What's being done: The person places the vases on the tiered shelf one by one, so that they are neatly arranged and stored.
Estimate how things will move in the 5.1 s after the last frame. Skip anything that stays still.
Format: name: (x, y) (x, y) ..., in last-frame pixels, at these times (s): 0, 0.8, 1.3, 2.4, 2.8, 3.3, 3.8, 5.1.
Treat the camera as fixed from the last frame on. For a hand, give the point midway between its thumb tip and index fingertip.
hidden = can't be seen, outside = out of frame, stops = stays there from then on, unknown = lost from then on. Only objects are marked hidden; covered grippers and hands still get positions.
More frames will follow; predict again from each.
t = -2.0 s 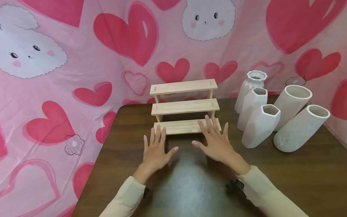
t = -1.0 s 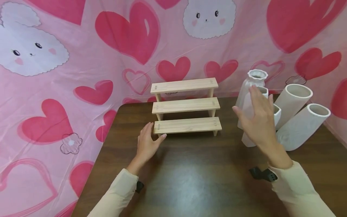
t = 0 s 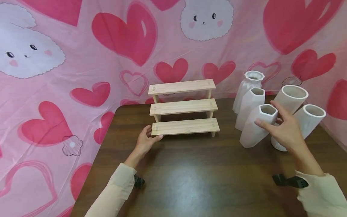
white faceted vase: (258, 127) (259, 125) (256, 125) (226, 128) (212, 124) (196, 117) (183, 113) (173, 111)
right hand: (267, 110) (266, 115) (265, 114) (234, 117) (217, 112) (197, 103) (181, 99) (168, 99)

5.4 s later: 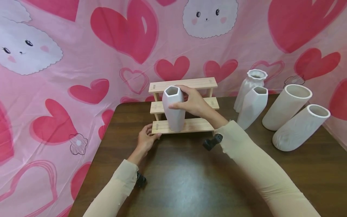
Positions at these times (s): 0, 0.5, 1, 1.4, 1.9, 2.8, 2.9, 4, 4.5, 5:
white textured tapered vase: (300, 128) (300, 128) (300, 128) (300, 128) (300, 128) (301, 128) (301, 128) (296, 128) (285, 125) (267, 121)
right hand: (170, 97) (188, 87) (224, 83) (255, 83) (308, 88) (315, 121) (314, 121) (305, 119) (299, 118) (279, 115)

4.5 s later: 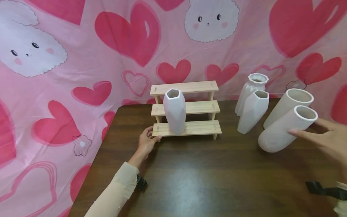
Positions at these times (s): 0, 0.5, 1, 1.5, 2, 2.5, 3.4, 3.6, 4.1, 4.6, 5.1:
white textured tapered vase: (286, 130) (268, 125) (244, 118) (230, 111) (215, 111) (207, 111) stops
right hand: (301, 123) (280, 119) (256, 111) (238, 103) (219, 103) (209, 102) (204, 102) (205, 102) (226, 97) (259, 87) (273, 91)

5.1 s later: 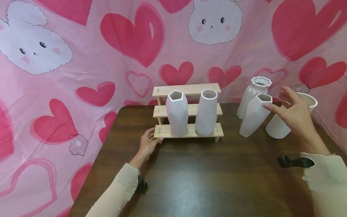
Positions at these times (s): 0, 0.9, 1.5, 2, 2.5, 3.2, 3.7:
white faceted vase: (255, 115) (255, 114) (255, 114) (255, 114) (258, 105) (257, 86) hidden
right hand: (277, 94) (264, 104) (264, 104) (265, 104) (270, 94) (268, 71) unknown

